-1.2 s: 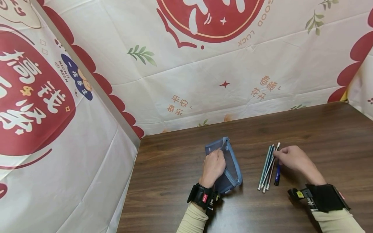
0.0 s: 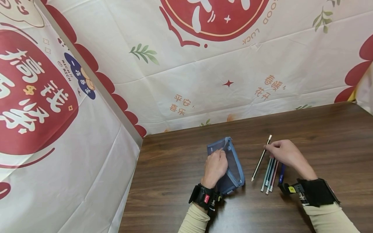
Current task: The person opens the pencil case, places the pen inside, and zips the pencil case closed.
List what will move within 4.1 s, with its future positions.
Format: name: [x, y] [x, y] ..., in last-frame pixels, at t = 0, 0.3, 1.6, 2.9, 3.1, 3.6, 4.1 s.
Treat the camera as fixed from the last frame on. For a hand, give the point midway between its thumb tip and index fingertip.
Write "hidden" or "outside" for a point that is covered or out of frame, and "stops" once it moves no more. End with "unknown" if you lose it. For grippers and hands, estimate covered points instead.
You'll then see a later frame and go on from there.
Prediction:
black pencil with white eraser: [262, 158] [260, 157] [254, 152] [246, 155] [245, 156] [242, 157] [239, 159]
right hand: [272, 150] [271, 149] [265, 144] [256, 148] [255, 148] [251, 151] [248, 153]

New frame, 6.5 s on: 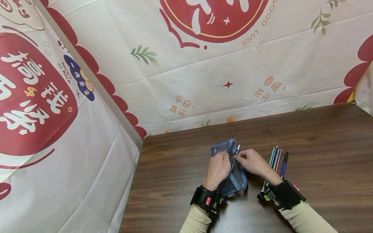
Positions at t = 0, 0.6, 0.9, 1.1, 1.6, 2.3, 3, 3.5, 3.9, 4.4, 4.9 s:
right hand: [242, 161] [240, 158] [241, 157] [242, 157] [249, 154] [264, 152] [278, 155] [289, 157] [294, 160] [293, 165] [292, 166]

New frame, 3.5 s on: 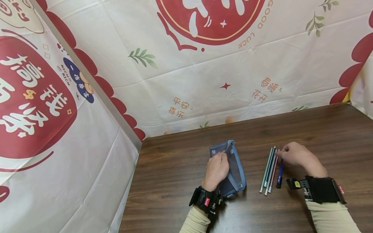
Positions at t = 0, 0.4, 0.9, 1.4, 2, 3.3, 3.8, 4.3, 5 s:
blue and black pen: [282, 170] [282, 170] [281, 170] [281, 170] [281, 169] [268, 163] [259, 164] [253, 163] [243, 163]
right hand: [286, 157] [291, 160] [290, 164] [290, 166] [289, 163] [276, 160] [267, 158] [261, 157] [251, 157]

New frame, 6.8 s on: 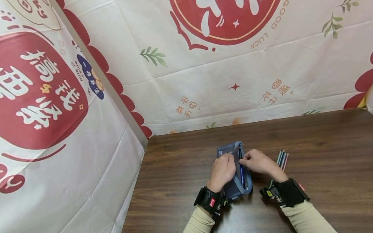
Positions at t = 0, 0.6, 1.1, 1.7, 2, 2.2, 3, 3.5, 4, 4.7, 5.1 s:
right hand: [249, 164] [248, 164] [248, 165] [252, 165] [258, 165] [266, 166] [281, 170] [290, 171] [292, 173] stops

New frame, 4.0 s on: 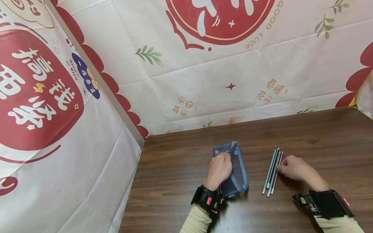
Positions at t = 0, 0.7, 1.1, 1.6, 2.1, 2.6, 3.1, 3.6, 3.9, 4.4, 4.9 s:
red pencil: [277, 173] [277, 173] [277, 173] [277, 172] [278, 172] [278, 173] [278, 172] [272, 167] [265, 163] [258, 159] [254, 158]
right hand: [286, 171] [286, 171] [285, 172] [285, 172] [286, 171] [286, 172] [286, 171] [281, 166] [273, 162] [266, 158] [263, 157]

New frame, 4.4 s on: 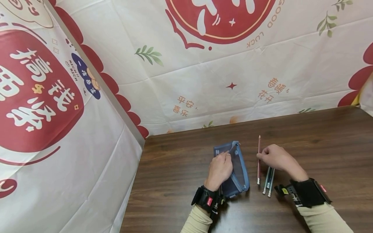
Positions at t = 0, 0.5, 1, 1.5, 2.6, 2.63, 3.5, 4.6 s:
red pencil: [259, 160] [256, 159] [253, 159] [250, 157] [243, 159] [243, 159] [237, 164] [232, 166]
right hand: [268, 158] [264, 157] [262, 158] [259, 157] [251, 160] [251, 160] [245, 165] [241, 167]

